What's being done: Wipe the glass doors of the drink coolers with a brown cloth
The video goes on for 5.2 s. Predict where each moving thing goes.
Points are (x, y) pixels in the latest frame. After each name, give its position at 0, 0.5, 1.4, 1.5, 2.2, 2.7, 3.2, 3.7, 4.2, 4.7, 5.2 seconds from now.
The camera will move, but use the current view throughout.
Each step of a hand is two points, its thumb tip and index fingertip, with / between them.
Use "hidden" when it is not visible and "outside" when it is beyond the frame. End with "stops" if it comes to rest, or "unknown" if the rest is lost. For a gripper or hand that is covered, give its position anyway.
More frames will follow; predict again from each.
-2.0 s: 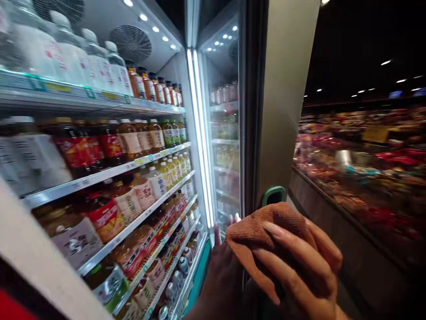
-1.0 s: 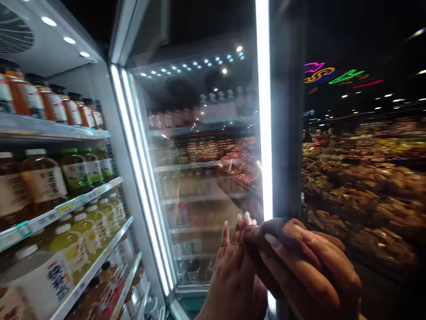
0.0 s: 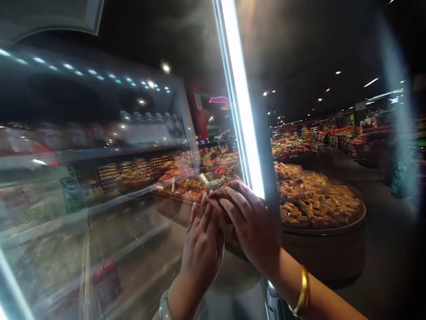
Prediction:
brown cloth: (230, 206) (205, 170) (193, 101) (193, 86) (183, 66) (176, 87) (151, 83) (133, 85) (116, 95) (90, 101) (80, 111)
glass cooler door: (136, 213) (137, 204) (131, 208) (132, 216) stops
left hand: (217, 225)/(219, 200) (200, 189)/(197, 165) (182, 117)/(177, 93) (181, 109)/(173, 83) (184, 99)/(176, 73) (167, 95)/(159, 72) (146, 95)/(135, 70) (125, 95)/(114, 69) (104, 99)/(90, 73) (81, 107)/(64, 81) (71, 116)/(59, 88)
right hand: (227, 212)/(219, 199) (209, 175)/(197, 157) (192, 107)/(182, 90) (194, 90)/(187, 75) (183, 67)/(170, 51) (176, 90)/(166, 74) (151, 89)/(139, 75) (132, 92)/(118, 76) (114, 98)/(97, 81) (89, 113)/(66, 89) (80, 120)/(60, 100)

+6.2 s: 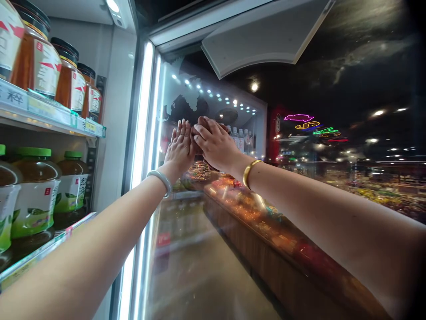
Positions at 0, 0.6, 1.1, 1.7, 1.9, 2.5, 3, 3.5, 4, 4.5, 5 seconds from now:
brown cloth: (206, 133) (222, 138) (234, 143) (251, 139) (255, 158) (294, 153) (310, 144) (330, 133) (347, 137) (365, 149) (346, 186)
left hand: (193, 141)/(189, 124) (207, 164)/(205, 142) (215, 162)/(211, 138) (233, 167)/(233, 140) (241, 167)/(239, 140) (270, 170)/(271, 143) (284, 163)/(284, 134) (302, 163)/(307, 132) (326, 168)/(331, 135) (351, 174)/(358, 137) (334, 207)/(339, 168)
right hand: (203, 146)/(193, 136) (224, 148)/(213, 138) (233, 155)/(224, 145) (251, 153)/(244, 140) (254, 173)/(245, 160) (287, 169)/(280, 153) (305, 157)/(294, 143) (328, 150)/(315, 133) (345, 159)/(331, 140) (375, 168)/(357, 150) (352, 211)/(336, 190)

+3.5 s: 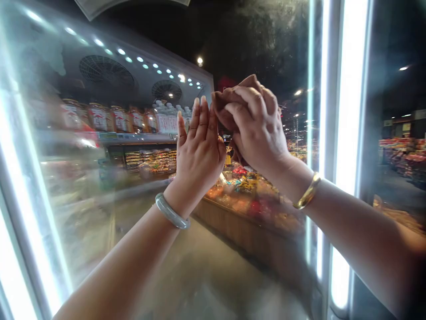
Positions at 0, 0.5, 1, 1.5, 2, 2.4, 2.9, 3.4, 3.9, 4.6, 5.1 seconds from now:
brown cloth: (234, 107) (248, 110) (263, 121) (251, 156) (249, 157) (239, 149) (219, 159) (207, 164) (192, 168) (177, 191) (167, 191)
left hand: (218, 141)/(218, 107) (237, 143)/(239, 109) (254, 145)/(256, 109) (246, 176)/(243, 141) (230, 177)/(226, 145) (228, 179)/(222, 146) (215, 184)/(208, 152) (202, 188)/(195, 156) (188, 195)/(177, 166) (162, 203)/(149, 175) (151, 208)/(141, 179)
right hand: (235, 124)/(223, 108) (249, 132)/(239, 114) (269, 137)/(259, 122) (256, 177)/(243, 161) (255, 175)/(247, 159) (244, 167)/(236, 150) (223, 175)/(214, 158) (208, 182)/(199, 165) (191, 189)/(184, 172) (176, 213)/(165, 197) (165, 209)/(154, 192)

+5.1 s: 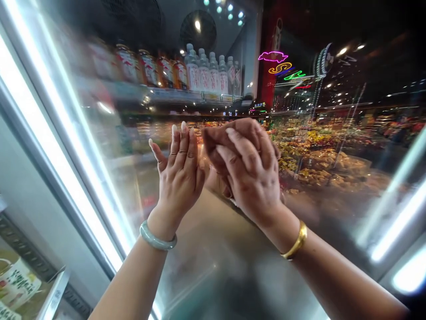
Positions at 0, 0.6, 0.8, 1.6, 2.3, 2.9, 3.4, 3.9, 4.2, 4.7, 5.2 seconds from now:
brown cloth: (228, 145) (214, 149) (225, 163) (174, 161) (200, 176) (225, 186) (231, 181) (250, 186) (260, 198) (290, 207) (326, 205)
left hand: (202, 164)/(196, 131) (201, 170)/(195, 140) (195, 178)/(189, 151) (168, 180)/(156, 156) (177, 193)/(167, 170) (196, 202)/(182, 181) (200, 202)/(186, 181) (215, 203)/(203, 181) (233, 207)/(226, 183) (254, 213)/(249, 187) (287, 217)/(288, 191)
right hand: (224, 164)/(214, 145) (208, 171)/(202, 153) (221, 181)/(215, 162) (174, 183)/(159, 166) (202, 194)/(191, 176) (221, 203)/(218, 188) (228, 199)/(223, 181) (246, 205)/(245, 185) (259, 212)/(254, 196) (282, 218)/(280, 203) (313, 218)/(321, 204)

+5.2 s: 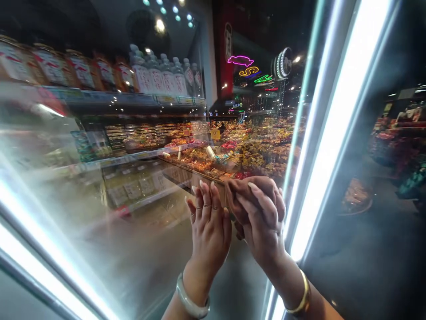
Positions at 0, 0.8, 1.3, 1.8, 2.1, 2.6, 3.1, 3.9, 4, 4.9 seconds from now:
brown cloth: (248, 197) (257, 213) (250, 208) (254, 186) (266, 185) (251, 181) (228, 186) (206, 193) (198, 185) (166, 193)
left hand: (222, 212)/(214, 190) (232, 219)/(227, 196) (222, 216)/(214, 193) (236, 203)/(234, 181) (235, 198)/(232, 179) (219, 202)/(214, 182) (207, 206)/(201, 185) (197, 223)/(193, 199) (198, 226)/(191, 197) (186, 213)/(168, 196)
right hand: (241, 210)/(240, 197) (251, 224)/(248, 216) (248, 220)/(242, 211) (247, 202)/(244, 190) (257, 196)/(257, 182) (243, 194)/(243, 179) (223, 200)/(219, 186) (201, 210)/(195, 197) (193, 204)/(190, 186) (187, 221)/(180, 195)

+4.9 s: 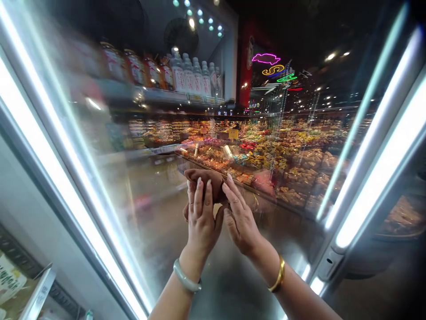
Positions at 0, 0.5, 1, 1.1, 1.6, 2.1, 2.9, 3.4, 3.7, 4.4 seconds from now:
brown cloth: (204, 184) (183, 187) (187, 192) (188, 189) (178, 187) (158, 190) (143, 196) (143, 209) (163, 215) (173, 224)
left hand: (219, 205)/(207, 187) (198, 200)/(186, 185) (199, 206)/(194, 192) (199, 204)/(197, 190) (192, 202)/(187, 188) (173, 203)/(162, 187) (158, 208)/(144, 192) (155, 221)/(141, 206) (176, 229)/(166, 215) (184, 237)/(175, 222)
right hand: (222, 212)/(220, 186) (211, 197)/(204, 179) (206, 196)/(200, 178) (208, 197)/(200, 179) (199, 197)/(191, 179) (188, 202)/(176, 185) (175, 210)/(165, 198) (178, 215)/(166, 204) (185, 228)/(173, 215) (205, 232)/(192, 220)

